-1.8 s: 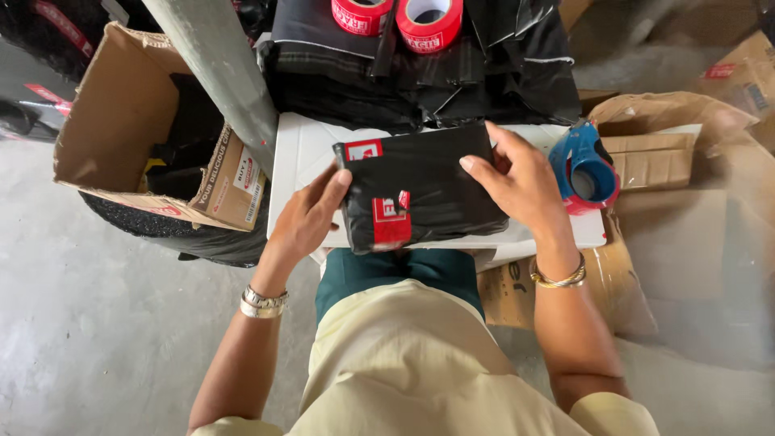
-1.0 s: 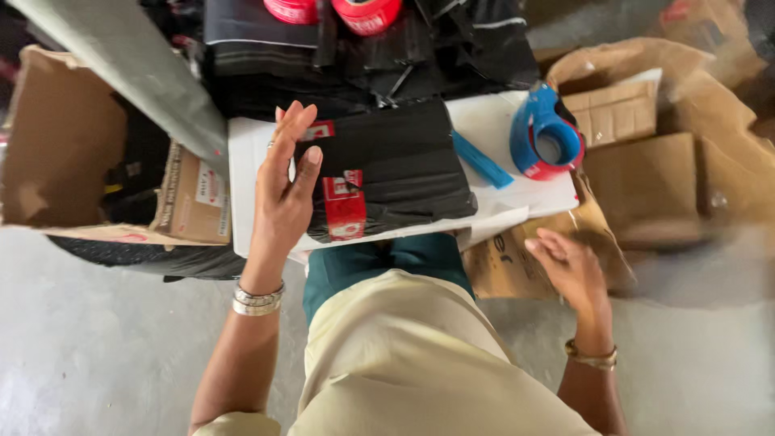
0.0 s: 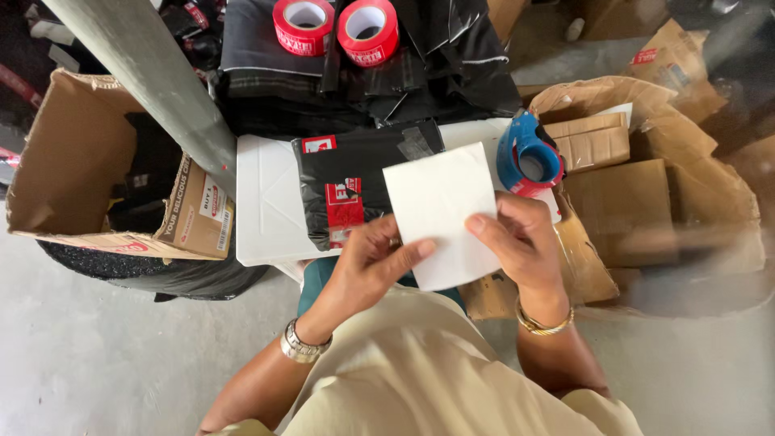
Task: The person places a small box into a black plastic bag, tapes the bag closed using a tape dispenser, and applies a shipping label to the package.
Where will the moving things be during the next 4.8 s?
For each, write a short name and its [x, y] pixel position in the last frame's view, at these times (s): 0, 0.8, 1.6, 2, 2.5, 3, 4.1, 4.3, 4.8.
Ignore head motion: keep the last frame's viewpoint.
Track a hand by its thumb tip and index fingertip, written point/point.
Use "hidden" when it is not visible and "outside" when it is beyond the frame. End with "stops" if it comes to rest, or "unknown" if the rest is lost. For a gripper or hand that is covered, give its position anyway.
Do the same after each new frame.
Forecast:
white shipping label: [443, 216] [434, 193] [445, 188] [458, 191] [476, 187] [474, 191] [432, 219] [402, 200] [325, 183]
white label backing paper: hidden hidden hidden hidden hidden hidden [459, 186] [472, 199] [574, 26]
left hand: [432, 253]/[441, 234] [388, 212]/[409, 193] [422, 225]/[419, 217] [422, 233]/[432, 223] [426, 240]/[435, 220] [427, 235]/[433, 222] [399, 220]/[409, 224] [350, 205]/[361, 211] [255, 188]/[271, 210]
right hand: [474, 221]/[472, 227] [461, 239]/[468, 235] [441, 237]/[440, 232] [443, 233]/[446, 232] [446, 228]/[450, 229] [444, 228]/[447, 230] [467, 241]/[467, 246] [529, 222]/[519, 223] [639, 33]/[639, 31]

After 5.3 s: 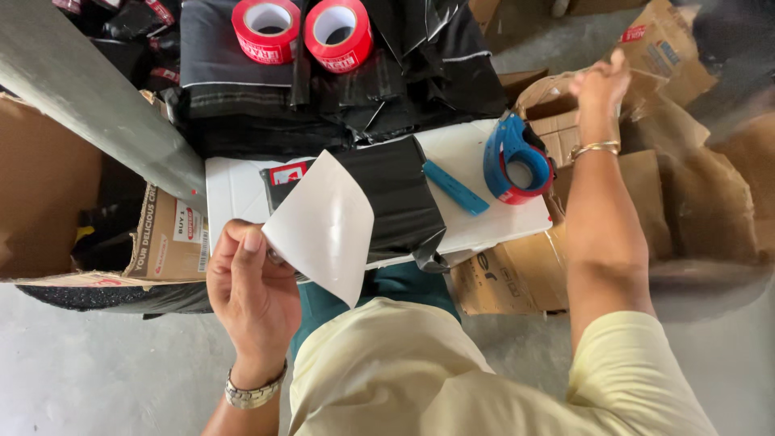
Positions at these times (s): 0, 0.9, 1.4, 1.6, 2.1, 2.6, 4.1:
white shipping label: [323, 225] [286, 222] [303, 214] [312, 183] [317, 179] [343, 204] [361, 232]
left hand: [247, 236]/[261, 248] [187, 233]/[219, 239] [198, 217]/[226, 232] [210, 194]/[236, 190] [233, 187]/[223, 180] [274, 181]/[248, 142] [371, 260]/[314, 182]
right hand: [593, 64]/[615, 41] [367, 244]/[388, 213] [370, 243]/[344, 181] [369, 227]/[353, 212] [407, 138]/[400, 139] [413, 207]/[400, 211] [373, 250]/[390, 167]

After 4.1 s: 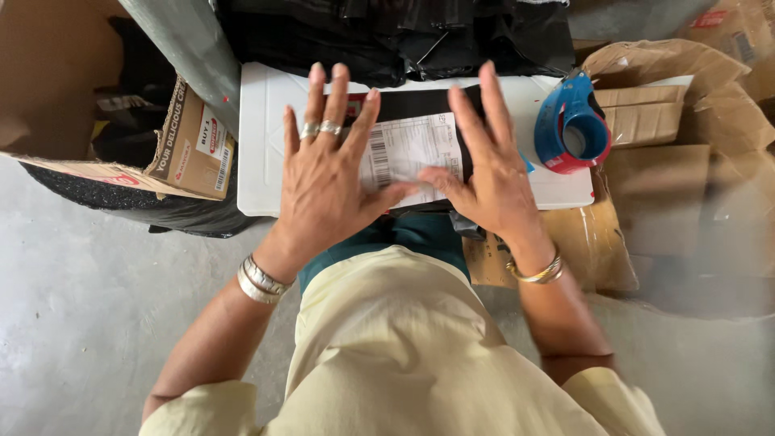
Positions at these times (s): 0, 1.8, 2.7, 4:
open cardboard box with bubble wrap: [656, 200] [656, 200] [676, 213] [519, 126]
left hand: [416, 189]/[372, 93] [639, 27]/outside [535, 180]/[553, 160] [348, 153]/[386, 133]

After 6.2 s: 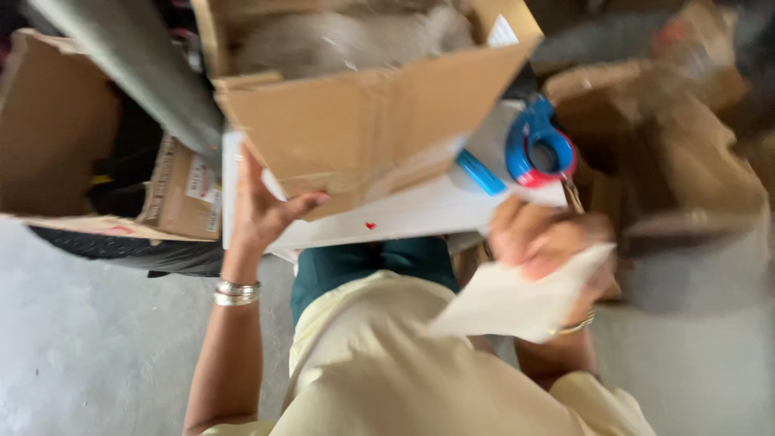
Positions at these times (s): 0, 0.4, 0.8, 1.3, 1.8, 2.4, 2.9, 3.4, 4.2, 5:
open cardboard box with bubble wrap: [369, 103] [352, 113] stops
white barcode shipping label: [523, 299] [503, 262] [485, 264] [484, 257] [477, 250] [495, 247] [498, 258] [498, 265] [511, 242] hidden
left hand: [332, 203]/[280, 134] [307, 233]/[262, 195] [437, 278]/[441, 269] [467, 269]/[463, 256] [463, 266]/[465, 245] [475, 256]/[485, 239] [485, 262]/[496, 246] [473, 249]/[482, 239] [491, 239]/[489, 222] [490, 243]/[474, 237]
right hand: [550, 273]/[535, 266] [529, 280]/[522, 280] [509, 276]/[507, 278] [497, 275]/[495, 273] [553, 230]/[543, 231] [514, 148]/[510, 138] [498, 256]/[498, 245] [499, 253]/[517, 247] [523, 228]/[544, 230] outside

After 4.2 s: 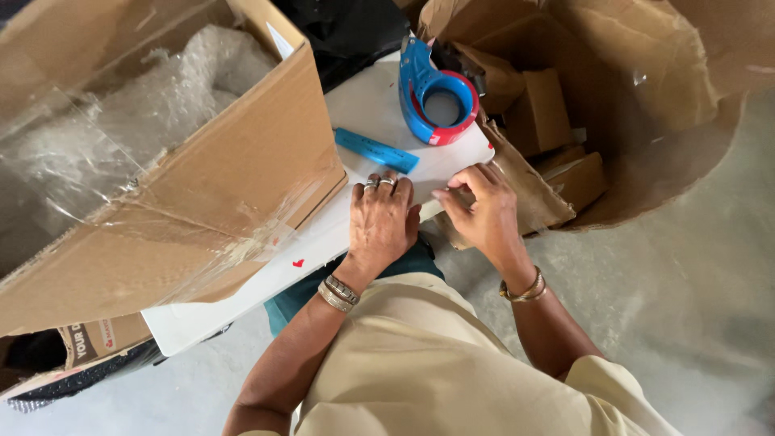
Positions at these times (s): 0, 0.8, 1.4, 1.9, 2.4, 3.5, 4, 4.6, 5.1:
white barcode shipping label: [432, 208] hidden hidden [403, 216] stops
large black plastic mailer bag: hidden outside outside [250, 11] [87, 228] [236, 331] [134, 403] [220, 318] [257, 300]
left hand: [415, 211]/[404, 197] [411, 220]/[393, 222] [409, 214]/[393, 215] [280, 173]/[203, 135] unknown
right hand: [436, 191]/[455, 184] outside outside unknown

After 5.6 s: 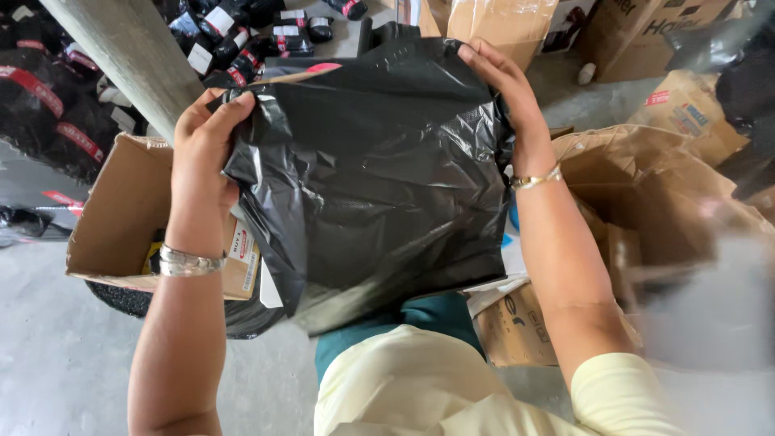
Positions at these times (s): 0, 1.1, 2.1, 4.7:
large black plastic mailer bag: [369, 182] [370, 184] [377, 198] [352, 122]
left hand: [244, 93]/[243, 93] [248, 67]/[241, 84] [235, 99]/[259, 97] [241, 185]/[242, 188]
right hand: [472, 57]/[472, 45] [479, 64]/[461, 69] [532, 231]/[536, 210] unknown

